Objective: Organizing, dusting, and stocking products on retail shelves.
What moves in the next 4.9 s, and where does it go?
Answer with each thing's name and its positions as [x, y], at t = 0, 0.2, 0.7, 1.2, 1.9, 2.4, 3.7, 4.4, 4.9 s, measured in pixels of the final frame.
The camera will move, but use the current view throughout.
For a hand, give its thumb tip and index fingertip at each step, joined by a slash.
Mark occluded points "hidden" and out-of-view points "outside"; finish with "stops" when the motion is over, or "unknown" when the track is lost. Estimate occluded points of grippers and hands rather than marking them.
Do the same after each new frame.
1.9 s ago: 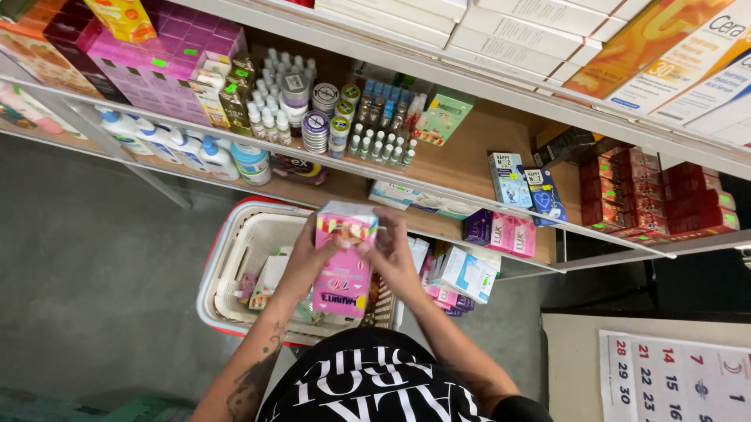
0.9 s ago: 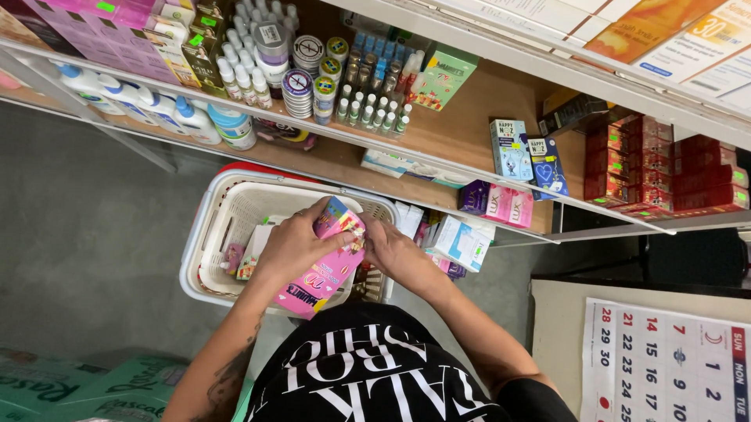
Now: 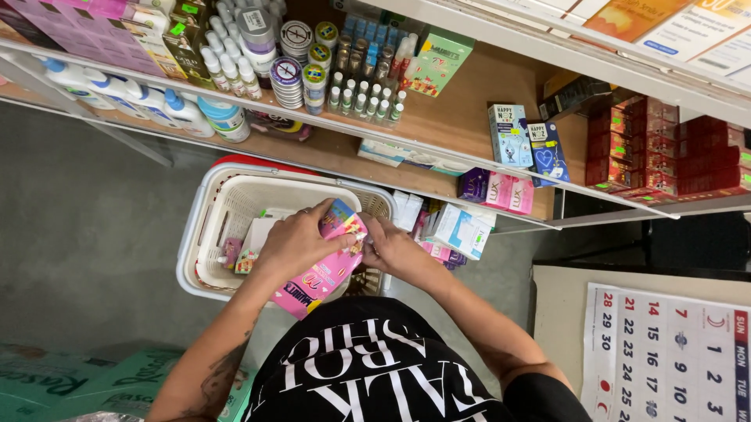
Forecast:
pink product box: [320, 261] [322, 263] [337, 255] [349, 235] [457, 98] [442, 85] [444, 84] [439, 87] [441, 65]
left hand: [354, 241]/[330, 199] [351, 234]/[338, 212] [366, 228]/[344, 209] [383, 256]/[379, 193] [441, 131]/[428, 98] [438, 142]/[417, 105] [448, 64]/[436, 41] [429, 73]/[433, 39] [405, 97]/[417, 49]
right hand: [363, 250]/[361, 215] [368, 245]/[363, 216] [374, 245]/[376, 219] [381, 260]/[390, 180] [440, 133]/[466, 105] [429, 116]/[456, 91] [424, 104]/[444, 84] [425, 101]/[442, 83] [451, 113]/[455, 104]

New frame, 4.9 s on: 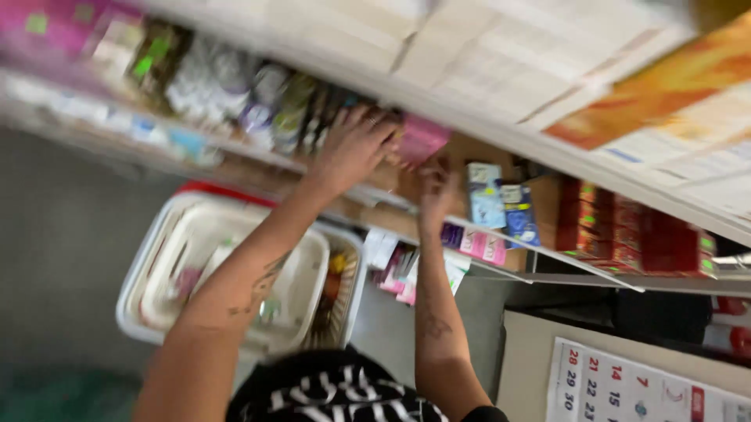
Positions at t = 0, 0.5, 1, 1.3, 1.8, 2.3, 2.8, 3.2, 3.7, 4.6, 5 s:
open green and white display carton: [217, 276] [217, 276] [216, 263] [221, 253] [273, 256] [425, 181] [407, 168] [405, 164] [405, 160] [394, 158] [394, 158]
left hand: [376, 162]/[391, 119] [193, 291]/[188, 278] [227, 294]/[231, 288] [238, 278]/[239, 271] [214, 249]/[233, 223] [405, 189]/[404, 156] [384, 171]/[383, 149] [380, 192]/[374, 181] [376, 183]/[375, 182] [258, 302]/[260, 295] [189, 292]/[191, 280]
right hand: [425, 176]/[430, 167] [263, 295]/[263, 288] [251, 299]/[252, 291] [252, 264]/[255, 240] [298, 275]/[316, 234] [426, 193]/[439, 178] [410, 185]/[426, 173] [407, 182]/[420, 187] [410, 180]/[413, 181] [296, 276]/[286, 264] [245, 323]/[238, 319]

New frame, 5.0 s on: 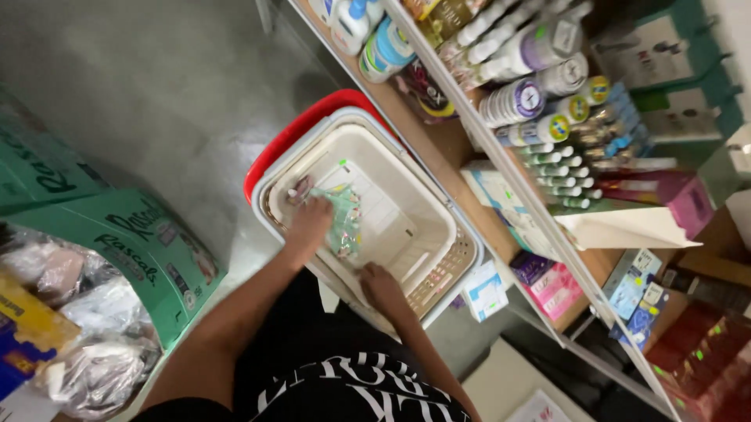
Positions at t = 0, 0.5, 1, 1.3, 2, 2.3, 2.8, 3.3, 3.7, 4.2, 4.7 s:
green spouted pouch: [340, 211] [342, 209] [353, 193] [382, 214] [493, 286] [534, 312] [693, 306] [684, 363] [681, 308] [648, 284] [631, 260]
green spouted pouch: hidden hidden [336, 223] [366, 245] [485, 241] [513, 257] [497, 240] [517, 253] [516, 243] [507, 252] [507, 253]
left hand: [321, 219]/[325, 207] [323, 211]/[333, 186] [344, 204]/[348, 193] [372, 214]/[373, 213] [480, 276]/[488, 249] [525, 295]/[526, 276] [522, 275]/[525, 254] [561, 265]/[560, 263] [557, 259]/[560, 252] [541, 268]/[542, 262] [536, 272]/[536, 264]
right hand: [362, 281]/[357, 273] [356, 237]/[360, 229] [360, 222]/[365, 224] [425, 204]/[393, 182] [515, 283]/[542, 261] [561, 304]/[583, 296] [708, 320]/[732, 337] [680, 379]/[741, 354] [696, 319]/[717, 320] [674, 286]/[686, 289] [653, 265]/[658, 261]

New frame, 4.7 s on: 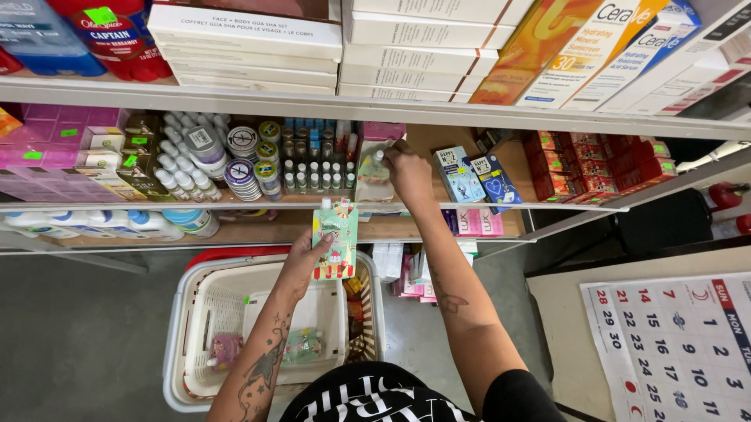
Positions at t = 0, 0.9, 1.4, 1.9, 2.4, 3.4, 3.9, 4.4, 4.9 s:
green spouted pouch: [374, 171] [379, 156] [382, 148] stops
green spouted pouch: [334, 240] [387, 171] [377, 180] [380, 161] stops
green spouted pouch: [303, 347] [303, 347] [303, 347] [303, 347] [290, 341] [284, 295] [368, 169] [373, 170] [377, 165]
pink spouted pouch: [225, 349] [225, 349] [225, 349] [225, 349] [224, 343] [256, 334] [320, 255] [346, 219] [401, 171]
left hand: [329, 237]/[335, 231] [381, 166]/[374, 155] [366, 169]/[360, 164] [343, 166]/[336, 168] [227, 323]/[227, 320] [236, 334]/[230, 325] [297, 258]/[297, 243] [336, 218]/[335, 204] [395, 170]/[399, 153]
right hand: [384, 161]/[385, 157] [408, 159]/[413, 163] [398, 165]/[402, 164] [409, 164]/[413, 160] [295, 343]/[288, 333] [293, 287]/[291, 275] [392, 164]/[385, 151] [381, 162]/[373, 152] [399, 181]/[400, 168]

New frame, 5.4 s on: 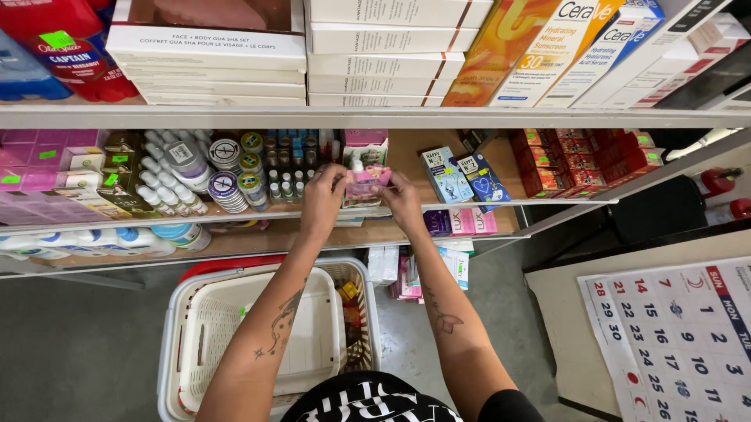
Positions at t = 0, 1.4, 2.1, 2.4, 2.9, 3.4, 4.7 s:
left hand: [348, 179]/[345, 171] [343, 203]/[336, 201] [339, 198]/[333, 195] [349, 197]/[336, 194] [346, 187]/[339, 187] [344, 190]/[340, 188] [304, 355]/[297, 358]
right hand: [372, 188]/[376, 178] [370, 196]/[380, 189] [370, 192]/[381, 188] [369, 196]/[383, 183] [374, 189]/[384, 191] [375, 188]/[384, 191] [383, 300]/[382, 296]

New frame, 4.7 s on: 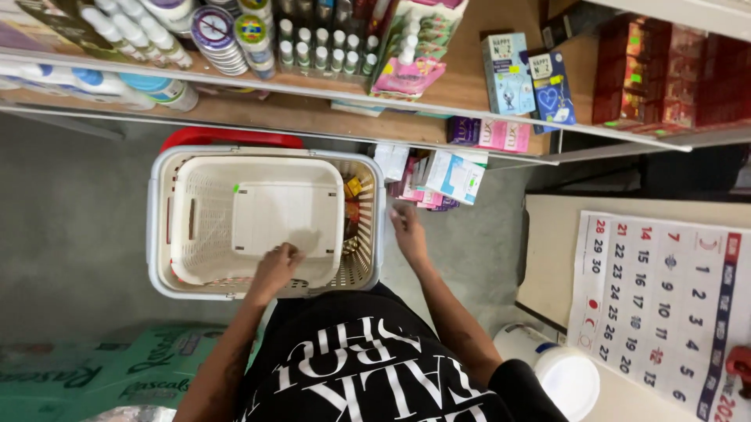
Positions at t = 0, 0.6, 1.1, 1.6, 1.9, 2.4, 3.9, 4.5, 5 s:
cream plastic basket: [257, 222] [260, 229] [280, 231] [283, 233] [274, 227] [271, 236] stops
light blue Happy Noz box: [508, 73] [508, 73] [513, 63] [505, 65] [548, 40] [456, 228] [496, 51] [448, 64] [454, 67]
dark blue Happy Noz box: [550, 90] [550, 90] [550, 90] [550, 90] [550, 90] [550, 90] [550, 90] [550, 90] [522, 79]
left hand: [302, 254]/[294, 255] [330, 260]/[326, 250] [347, 221]/[345, 243] [358, 235]/[353, 253] [341, 246]/[342, 258] [431, 225]/[459, 207] [493, 131]/[496, 104] [476, 127]/[458, 93] [485, 120]/[464, 94]
right hand: [394, 214]/[393, 208] [357, 230]/[357, 206] [477, 87]/[519, 59] [476, 87]/[509, 48] [503, 69]/[562, 48] [440, 292]/[463, 236] [497, 75]/[510, 56] [456, 78]/[457, 72] [518, 113]/[566, 62]

